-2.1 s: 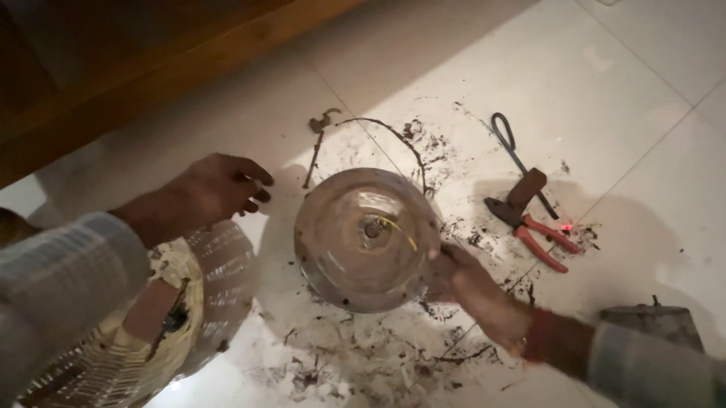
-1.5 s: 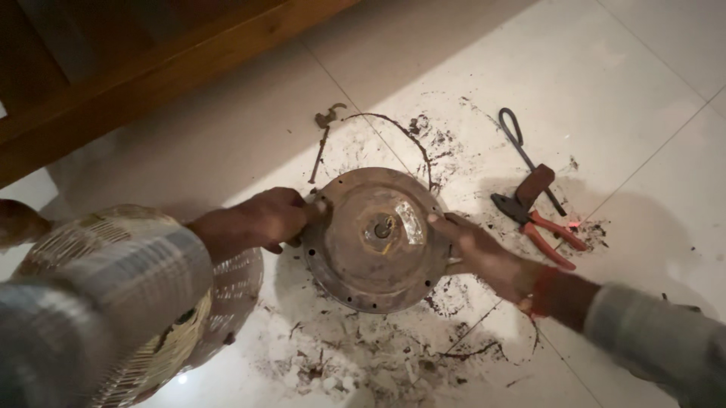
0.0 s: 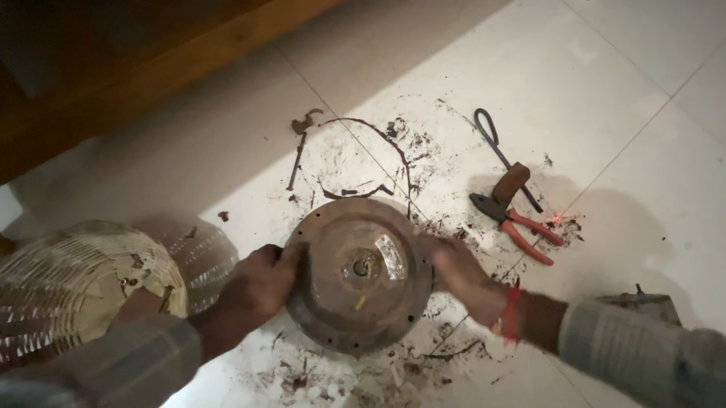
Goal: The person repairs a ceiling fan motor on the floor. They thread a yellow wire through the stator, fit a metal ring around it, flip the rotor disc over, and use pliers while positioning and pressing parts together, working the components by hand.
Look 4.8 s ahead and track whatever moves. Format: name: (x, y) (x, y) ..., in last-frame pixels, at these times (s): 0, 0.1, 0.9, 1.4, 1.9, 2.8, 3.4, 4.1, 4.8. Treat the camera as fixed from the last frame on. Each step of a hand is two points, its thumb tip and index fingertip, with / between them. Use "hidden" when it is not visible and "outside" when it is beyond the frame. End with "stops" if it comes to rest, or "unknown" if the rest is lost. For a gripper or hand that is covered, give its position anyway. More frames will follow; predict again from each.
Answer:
round metal ceiling fan motor with yellow wire: (358, 275) (357, 275) (360, 268) (367, 267) (361, 267) (361, 265) (357, 242) (354, 216) (354, 216)
left hand: (295, 262)/(304, 243) (291, 254)/(291, 273) (320, 253)/(292, 229) (304, 273)/(295, 251) (302, 274)/(289, 269) (320, 302)/(314, 305) (300, 268)/(294, 281) (311, 258)/(289, 254) (295, 271)/(283, 271)
right hand: (426, 227)/(406, 233) (413, 197)/(411, 205) (430, 203)/(424, 198) (441, 258)/(436, 248) (431, 314)/(417, 295) (425, 313)/(423, 301) (410, 296)/(412, 286) (411, 264)/(419, 253) (415, 267)/(412, 257)

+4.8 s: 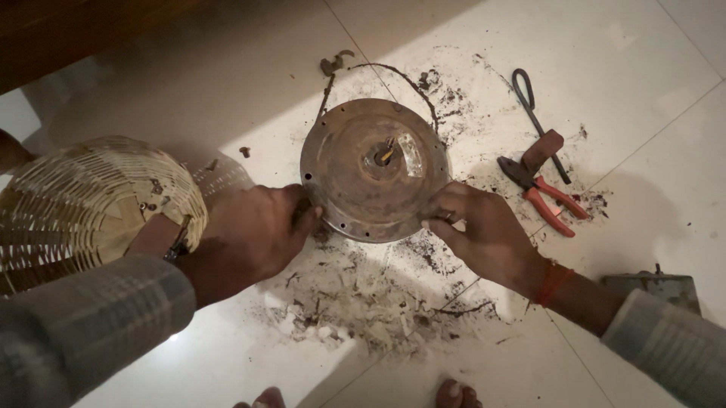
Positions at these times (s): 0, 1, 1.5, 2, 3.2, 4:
left hand: (311, 218)/(297, 218) (322, 211)/(344, 197) (331, 211)/(339, 203) (334, 214)/(347, 200) (334, 215)/(336, 204) (334, 221)/(340, 203)

